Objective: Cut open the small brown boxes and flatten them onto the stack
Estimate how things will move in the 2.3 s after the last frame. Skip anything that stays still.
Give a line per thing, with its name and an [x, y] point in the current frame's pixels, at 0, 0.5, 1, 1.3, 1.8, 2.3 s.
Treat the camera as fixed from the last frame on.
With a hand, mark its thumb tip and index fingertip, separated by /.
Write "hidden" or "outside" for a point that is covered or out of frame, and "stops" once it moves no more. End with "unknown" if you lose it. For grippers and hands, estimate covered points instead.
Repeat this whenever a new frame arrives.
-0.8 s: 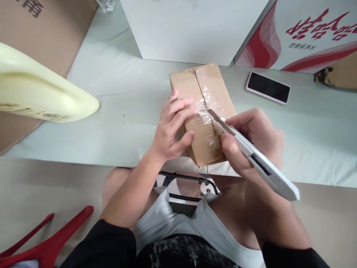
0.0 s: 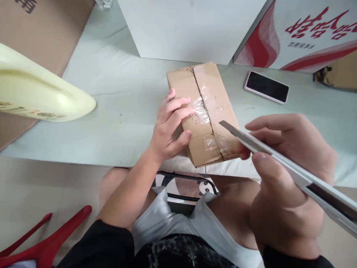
white utility knife: [293, 173] [290, 187] [287, 189] [288, 187] [292, 184] [291, 179]
right hand: [245, 149]/[244, 143] [232, 153]/[239, 152] [230, 154]/[235, 153] [233, 154]/[239, 159] [237, 159]/[244, 165] [238, 160]/[247, 167]

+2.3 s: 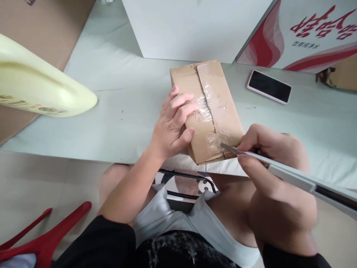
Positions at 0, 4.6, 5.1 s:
white utility knife: [293, 176] hidden [291, 161]

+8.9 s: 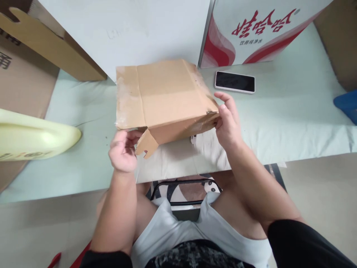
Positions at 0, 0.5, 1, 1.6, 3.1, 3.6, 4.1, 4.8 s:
small taped brown cardboard box: [166, 104] [163, 128] [146, 115] [152, 103] [172, 136] [171, 149] [170, 142] [168, 139]
right hand: [218, 105]/[211, 96] [221, 110]/[208, 105] [211, 110]/[204, 106] [207, 110]/[200, 110] [225, 107]/[218, 106] [215, 112]/[210, 113] [214, 107]/[211, 113] [207, 112]/[207, 111]

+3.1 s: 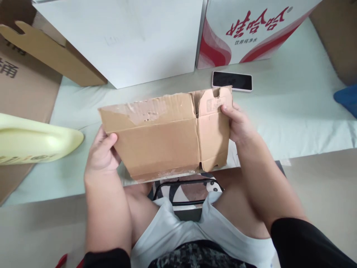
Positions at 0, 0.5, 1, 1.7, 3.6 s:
small taped brown cardboard box: [168, 136] [169, 148] [168, 142] [166, 139] [180, 62]
left hand: [118, 135]/[116, 124] [127, 154]/[122, 141] unknown
right hand: [220, 106]/[215, 105] [211, 111]/[207, 112] [210, 106]/[208, 113] [204, 111]/[205, 111] [242, 106]/[230, 103]

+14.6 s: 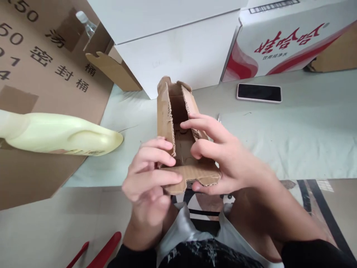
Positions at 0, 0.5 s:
small open brown cardboard box: [183, 136] [164, 146]
left hand: [168, 187]/[177, 180] [142, 133]/[123, 115]
right hand: [189, 195]/[195, 164] [185, 193]/[204, 178]

